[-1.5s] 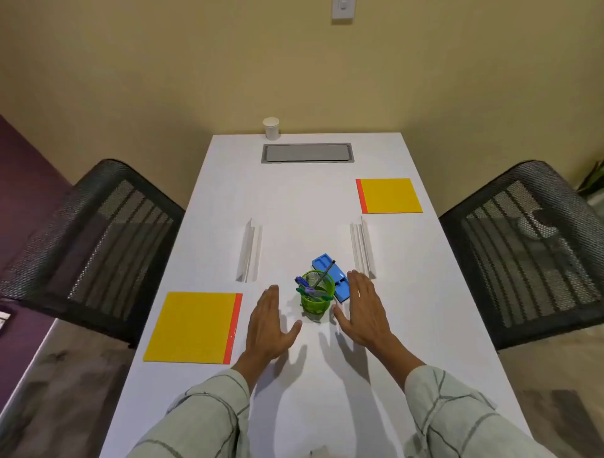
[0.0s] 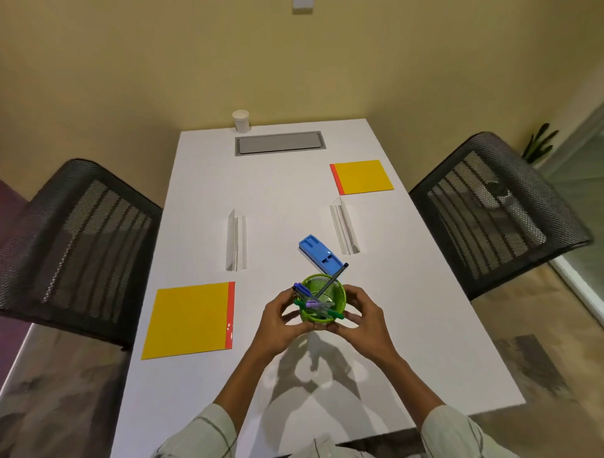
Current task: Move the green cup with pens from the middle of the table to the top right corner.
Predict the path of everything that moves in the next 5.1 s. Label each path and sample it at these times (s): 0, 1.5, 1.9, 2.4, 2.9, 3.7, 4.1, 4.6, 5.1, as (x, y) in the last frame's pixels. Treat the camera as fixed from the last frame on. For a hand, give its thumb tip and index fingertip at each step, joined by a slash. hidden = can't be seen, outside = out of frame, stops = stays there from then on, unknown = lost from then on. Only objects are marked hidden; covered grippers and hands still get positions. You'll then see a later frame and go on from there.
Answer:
green mesh cup with pens: (321, 298) outside outside outside outside (584, 112) (512, 95) (439, 85) (380, 93)
left hand: (323, 325)/(309, 291) outside outside outside outside (601, 113)/(580, 100) (533, 90)/(511, 82) (466, 72)/(444, 72) (405, 81)/(388, 80)
right hand: (323, 326)/(337, 292) outside outside outside outside (603, 115)/outside (534, 94)/(534, 77) (466, 74)/(451, 66) (408, 80)/(388, 71)

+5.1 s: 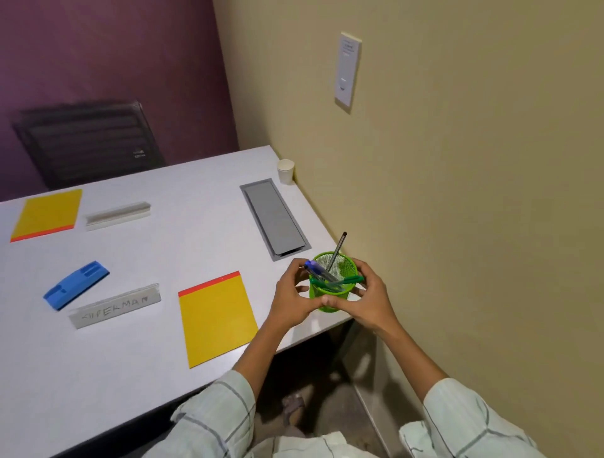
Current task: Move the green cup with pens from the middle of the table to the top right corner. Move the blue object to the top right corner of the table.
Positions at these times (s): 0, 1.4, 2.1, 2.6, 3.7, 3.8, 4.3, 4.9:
green mesh cup with pens: (332, 280) (292, 192) (292, 193) (295, 190) stops
left hand: (332, 300)/(315, 268) (287, 196)/(289, 178) (288, 200)/(283, 187) (274, 198)/(261, 183) (90, 319)/(40, 312) (69, 328)/(13, 321) (54, 322)/(7, 331) (53, 299)/(26, 306)
right hand: (323, 301)/(341, 263) (285, 190)/(295, 172) (292, 192)/(292, 170) (280, 197)/(282, 166) (112, 310)/(101, 282) (94, 316)/(87, 286) (82, 287)/(86, 265) (88, 268)/(86, 265)

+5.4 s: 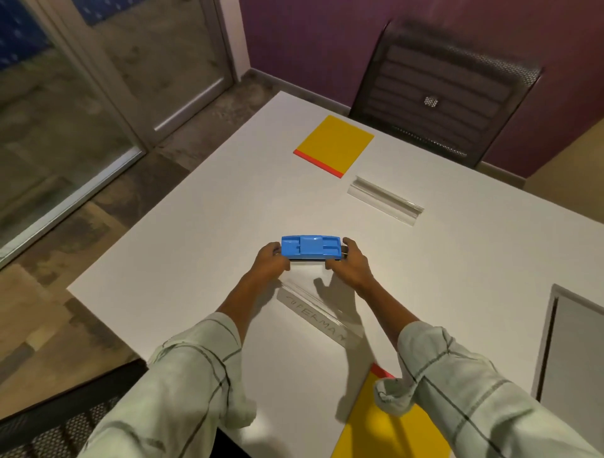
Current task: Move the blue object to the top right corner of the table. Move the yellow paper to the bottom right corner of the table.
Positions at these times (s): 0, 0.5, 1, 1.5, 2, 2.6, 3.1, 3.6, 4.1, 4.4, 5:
blue plastic whiteboard eraser: (311, 247) (358, 251) (474, 372) outside outside outside outside stops
left hand: (285, 267)/(281, 248) (340, 255)/(331, 245) (456, 367)/(443, 341) outside outside outside outside outside/(592, 417) outside/(437, 414) outside/(377, 417) outside/(341, 424)
right hand: (329, 265)/(340, 243) (376, 289)/(406, 260) (480, 453)/(528, 426) outside outside outside outside outside outside/(509, 447) outside outside

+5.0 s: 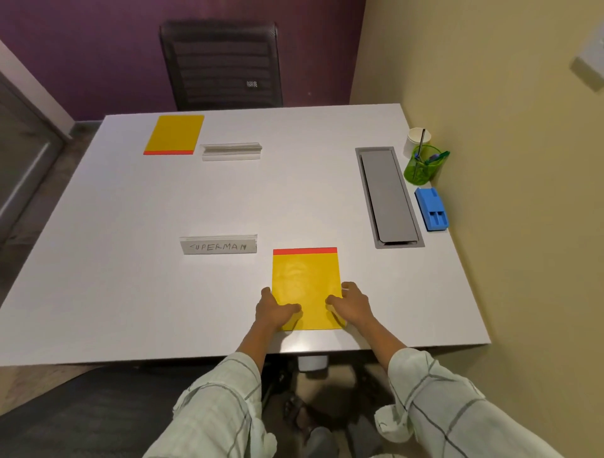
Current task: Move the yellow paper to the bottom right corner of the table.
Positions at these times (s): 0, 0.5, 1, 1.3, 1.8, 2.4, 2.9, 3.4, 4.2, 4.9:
yellow paper pad with red strip: (307, 288) (329, 297) (412, 291) (434, 297) (434, 292) stops
left hand: (300, 306)/(269, 293) (293, 318)/(294, 314) (371, 308)/(372, 300) (396, 313)/(395, 308) (425, 331)/(404, 283) (423, 343)/(407, 289) (424, 343)/(407, 289) (425, 343)/(408, 290) (416, 352)/(403, 302) (402, 338)/(390, 318)
right hand: (327, 298)/(342, 285) (357, 312)/(367, 294) (434, 299)/(442, 295) (453, 305)/(464, 302) (429, 323)/(446, 287) (426, 329)/(445, 292) (424, 329)/(444, 292) (426, 330)/(446, 292) (426, 331)/(441, 296) (403, 336)/(401, 302)

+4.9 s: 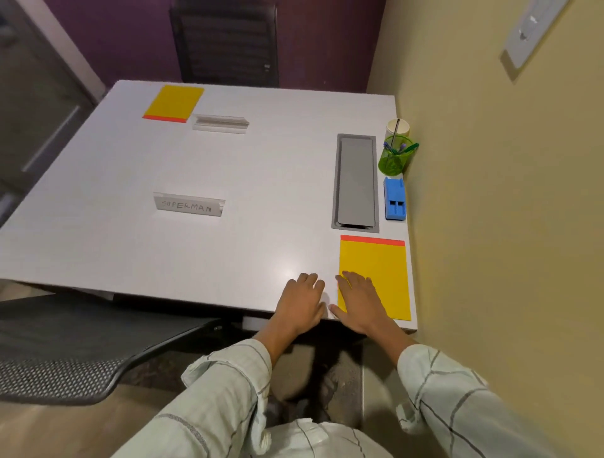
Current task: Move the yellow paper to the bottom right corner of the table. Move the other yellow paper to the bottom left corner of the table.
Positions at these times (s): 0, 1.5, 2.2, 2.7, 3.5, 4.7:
left hand: (321, 303)/(317, 285) outside outside outside outside (138, 76)/(155, 71)
right hand: (327, 305)/(336, 276) outside outside outside outside (138, 97)/(155, 109)

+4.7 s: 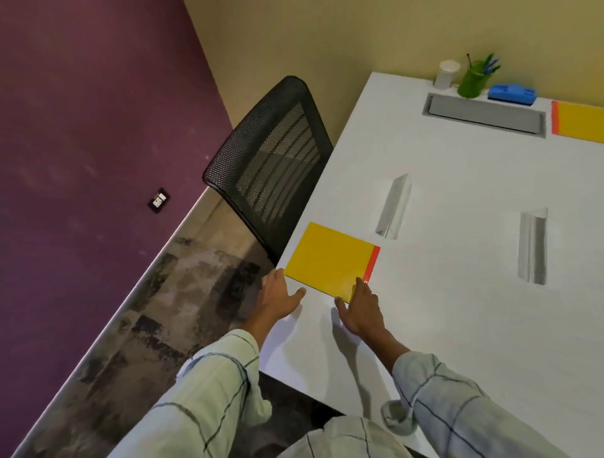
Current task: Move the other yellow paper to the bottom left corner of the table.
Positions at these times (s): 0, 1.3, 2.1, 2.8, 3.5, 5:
yellow paper pad with red strip: (331, 262) (298, 298) (199, 339) (97, 221) (148, 118) (371, 70)
left hand: (305, 288)/(283, 270) (243, 304)/(230, 300) (103, 312)/(138, 321) (2, 212)/(7, 215) (109, 122)/(112, 106) (344, 59)/(349, 55)
right hand: (338, 299)/(360, 281) (321, 334)/(334, 324) (199, 379)/(221, 362) (91, 230)/(106, 216) (177, 82)/(168, 100) (391, 59)/(392, 66)

